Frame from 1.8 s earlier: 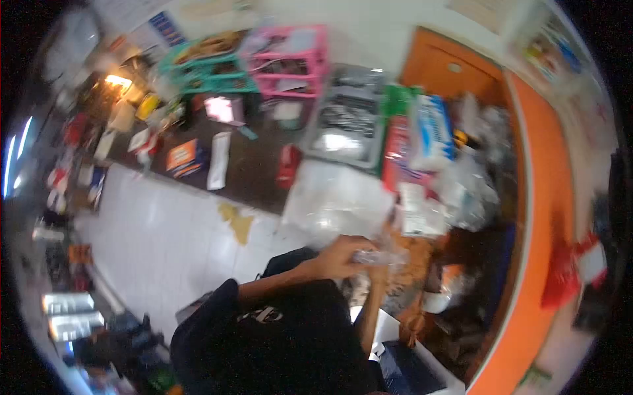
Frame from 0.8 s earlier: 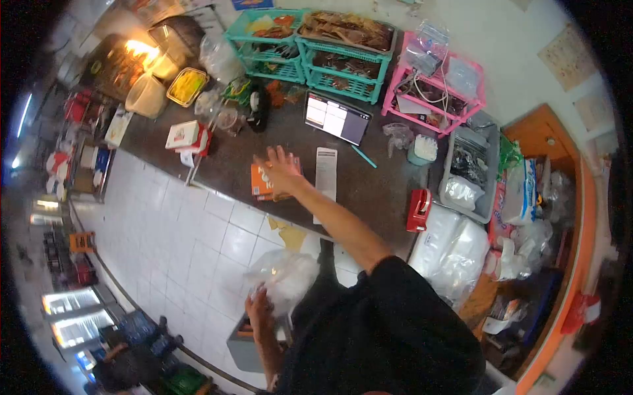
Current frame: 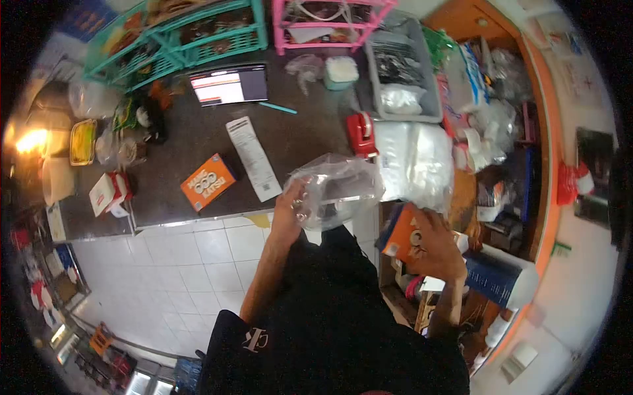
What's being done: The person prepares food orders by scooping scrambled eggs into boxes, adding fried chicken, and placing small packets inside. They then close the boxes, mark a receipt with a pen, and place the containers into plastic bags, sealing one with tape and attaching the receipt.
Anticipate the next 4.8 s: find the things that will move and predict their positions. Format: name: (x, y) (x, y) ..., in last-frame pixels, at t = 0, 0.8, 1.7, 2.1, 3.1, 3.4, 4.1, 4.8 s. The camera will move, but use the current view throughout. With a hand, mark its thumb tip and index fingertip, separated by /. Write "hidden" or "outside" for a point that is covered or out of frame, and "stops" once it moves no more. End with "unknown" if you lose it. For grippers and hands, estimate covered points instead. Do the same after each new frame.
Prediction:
clear plastic carrier bag: (334, 191) (320, 187) (332, 186) (326, 182) (328, 186) (325, 188) (363, 181) (362, 179)
orange Mang Katsu food box: (404, 233) (320, 182) (330, 179) (323, 179) (320, 177) (320, 177) hidden hidden
orange Mang Katsu food box: (208, 183) (208, 183) (208, 183) (208, 183) (238, 220) (339, 193) (336, 178) (336, 178)
left hand: (294, 180)/(308, 179) (295, 215)/(292, 212) (307, 194)/(303, 194) (302, 198)/(296, 197) (272, 215)/(274, 203) (289, 199)/(290, 191) (319, 191)/(318, 185) (329, 193)/(327, 188)
right hand: (410, 262)/(416, 208) (326, 201)/(317, 176) (372, 189)/(375, 178) (324, 196)/(319, 191) (251, 239)/(215, 215) (339, 214)/(327, 184) (424, 103)/(431, 101) (418, 97)/(422, 90)

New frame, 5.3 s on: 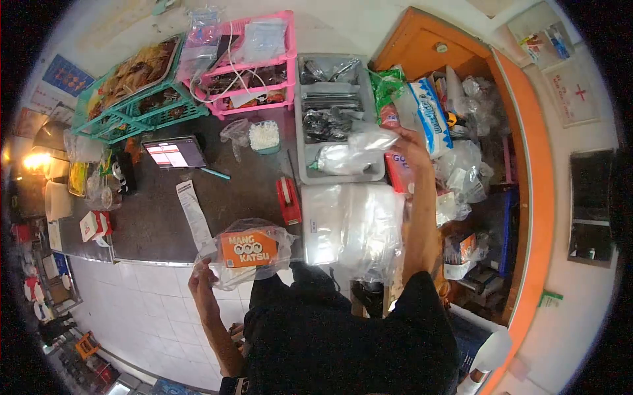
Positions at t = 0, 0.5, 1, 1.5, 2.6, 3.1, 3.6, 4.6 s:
clear plastic carrier bag: (249, 254) (231, 252) (215, 248) (187, 263) (244, 241) (239, 247) (186, 290) (147, 360)
orange Mang Katsu food box: (249, 248) (249, 248) (249, 248) (249, 248) (246, 243) (245, 245) (196, 294) (145, 342)
left hand: (206, 266)/(212, 260) (196, 259)/(200, 256) (189, 264)/(194, 264) (183, 263)/(190, 261) (249, 260)/(239, 241) (240, 240)/(244, 232) (167, 280)/(182, 286) (98, 355)/(114, 365)
right hand: (392, 144)/(387, 137) (210, 274)/(203, 269) (227, 266)/(228, 263) (268, 260)/(275, 253) (261, 243)/(271, 225) (278, 255)/(282, 239) (225, 285)/(214, 276) (198, 376)/(163, 327)

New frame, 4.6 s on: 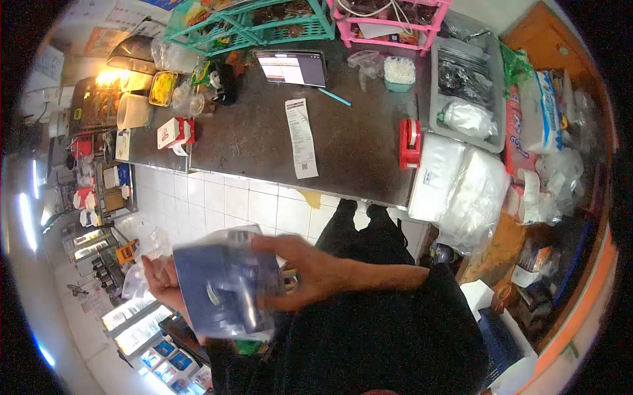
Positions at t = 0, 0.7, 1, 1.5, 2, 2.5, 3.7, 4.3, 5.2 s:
clear plastic carrier bag: (213, 281) (247, 259) (277, 280) (339, 171) (358, 166) (335, 165) (347, 149) (325, 158) (304, 166)
orange Mang Katsu food box: (228, 291) (259, 261) (323, 259) hidden hidden hidden hidden hidden hidden
orange Mang Katsu food box: (220, 259) (232, 249) (267, 274) (350, 170) (361, 164) (338, 166) (357, 152) (322, 163) (324, 165)
wrapped black cutlery: hidden hidden hidden hidden hidden (470, 75) hidden hidden (323, 159)
left hand: (142, 267)/(161, 281) (139, 247)/(160, 257) (200, 279)/(218, 298) (330, 163)/(330, 162) (369, 162)/(373, 160) (340, 178)/(331, 169) (344, 134)/(347, 137) (271, 176)/(269, 172) (276, 182)/(278, 161)
right hand: (277, 313)/(252, 243) (307, 292)/(289, 250) (298, 191)/(268, 213) (367, 203)/(384, 160) (394, 191)/(399, 175) (472, 72)/(473, 67) (364, 167)/(368, 154) (371, 150)/(368, 147) (339, 161)/(342, 155)

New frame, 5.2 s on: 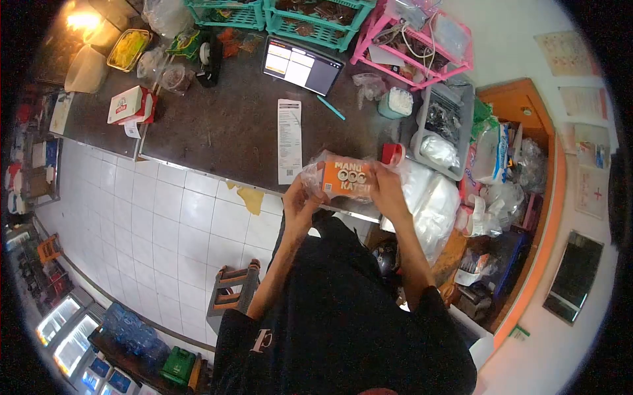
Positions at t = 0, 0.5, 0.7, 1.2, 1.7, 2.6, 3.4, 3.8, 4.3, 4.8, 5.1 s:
clear plastic carrier bag: (338, 177) (366, 177) (359, 177) (356, 164) (347, 179) (378, 274) (365, 169) (334, 173) (341, 169) (352, 167) (351, 169)
orange Mang Katsu food box: hidden hidden hidden hidden hidden (408, 248) (386, 184) hidden hidden hidden hidden
orange Mang Katsu food box: (347, 178) (352, 175) (352, 175) (352, 175) (355, 181) (355, 266) (351, 170) (336, 170) stops
wrapped black cutlery: (348, 172) (357, 156) stops
thin white cable tie: hidden hidden hidden hidden hidden hidden hidden (418, 110) (409, 121) (348, 197) (357, 175)
left hand: (325, 191)/(323, 168) (322, 197)/(314, 166) (319, 203)/(303, 147) (358, 186)/(359, 166) (351, 182)/(350, 182) (433, 316)/(390, 317) (352, 137)/(351, 155) (336, 170)/(330, 159) (361, 170)/(358, 165) (369, 172)/(367, 172) (354, 173)/(349, 173)
right hand: (364, 176)/(365, 171) (419, 207)/(420, 188) (389, 217)/(412, 169) (360, 177)/(363, 164) (438, 180)/(429, 174) (389, 216)/(341, 210) (380, 212)/(399, 178) (418, 113)/(420, 109) (420, 130)/(420, 128) (353, 201)/(355, 196) (354, 183)/(361, 178)

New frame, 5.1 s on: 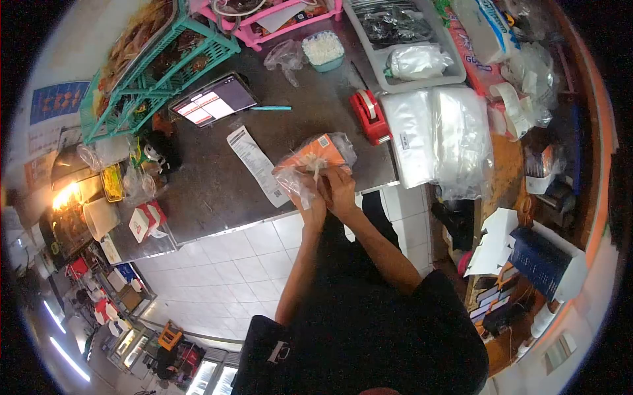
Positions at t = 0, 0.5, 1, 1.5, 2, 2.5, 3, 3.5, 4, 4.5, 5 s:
long white paper receipt: (256, 166) (256, 166) (256, 166) (256, 166) (256, 166) (256, 166) (260, 163) (245, 238) (265, 226) (288, 194) (301, 199)
thin white cable tie: (318, 172) (317, 164) (309, 164) (309, 166) (309, 166) (309, 157) hidden hidden hidden hidden hidden
strip of clear tape: hidden hidden hidden hidden hidden hidden hidden (388, 150) (304, 202) (271, 154) hidden
left hand: (311, 173)/(311, 173) (308, 178)/(306, 173) (302, 181)/(305, 173) (295, 181)/(303, 176) (299, 183)/(308, 173) (323, 188)/(318, 178) (250, 143)/(231, 150) (230, 228)/(232, 221) (253, 218)/(250, 204) (277, 195)/(271, 189) (315, 219)/(313, 219)
right hand: (321, 181)/(324, 172) (325, 161)/(328, 157) (319, 162)/(321, 155) (318, 165)/(318, 159) (320, 166)/(318, 158) (314, 145)/(313, 141) (377, 120)/(388, 116) (390, 154)/(389, 159) (313, 199)/(314, 192) (272, 158)/(273, 147) (281, 142)/(285, 133)

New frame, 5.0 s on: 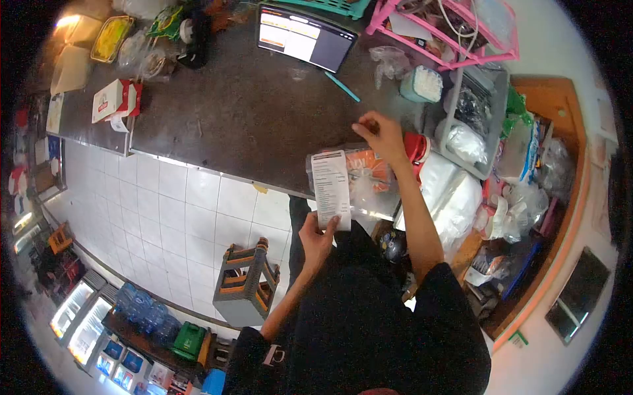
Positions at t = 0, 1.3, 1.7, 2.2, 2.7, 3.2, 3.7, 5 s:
clear plastic carrier bag: (366, 180) (366, 180) (366, 180) (366, 180) (366, 181) (485, 277) hidden (505, 301)
orange Mang Katsu food box: (360, 170) (360, 170) (360, 170) (360, 170) (378, 180) (492, 278) hidden (502, 302)
long white paper receipt: (331, 190) (336, 179) (336, 179) (336, 179) (340, 184) (466, 272) hidden (494, 312)
strip of clear tape: hidden (421, 195) (408, 207) (344, 202) hidden hidden hidden hidden
left hand: (336, 217)/(329, 214) (400, 182)/(409, 184) (406, 187)/(406, 184) (315, 193)/(311, 186) (301, 172)/(302, 165) (417, 245)/(419, 232) (440, 252)/(437, 253) (252, 207)/(227, 194)
right hand: (356, 129)/(363, 124) (426, 193)/(427, 192) (411, 224)/(410, 224) (371, 193)/(376, 189) (375, 190)/(377, 170) (468, 286)/(475, 277) (498, 258)/(505, 263) (444, 275)/(449, 271)

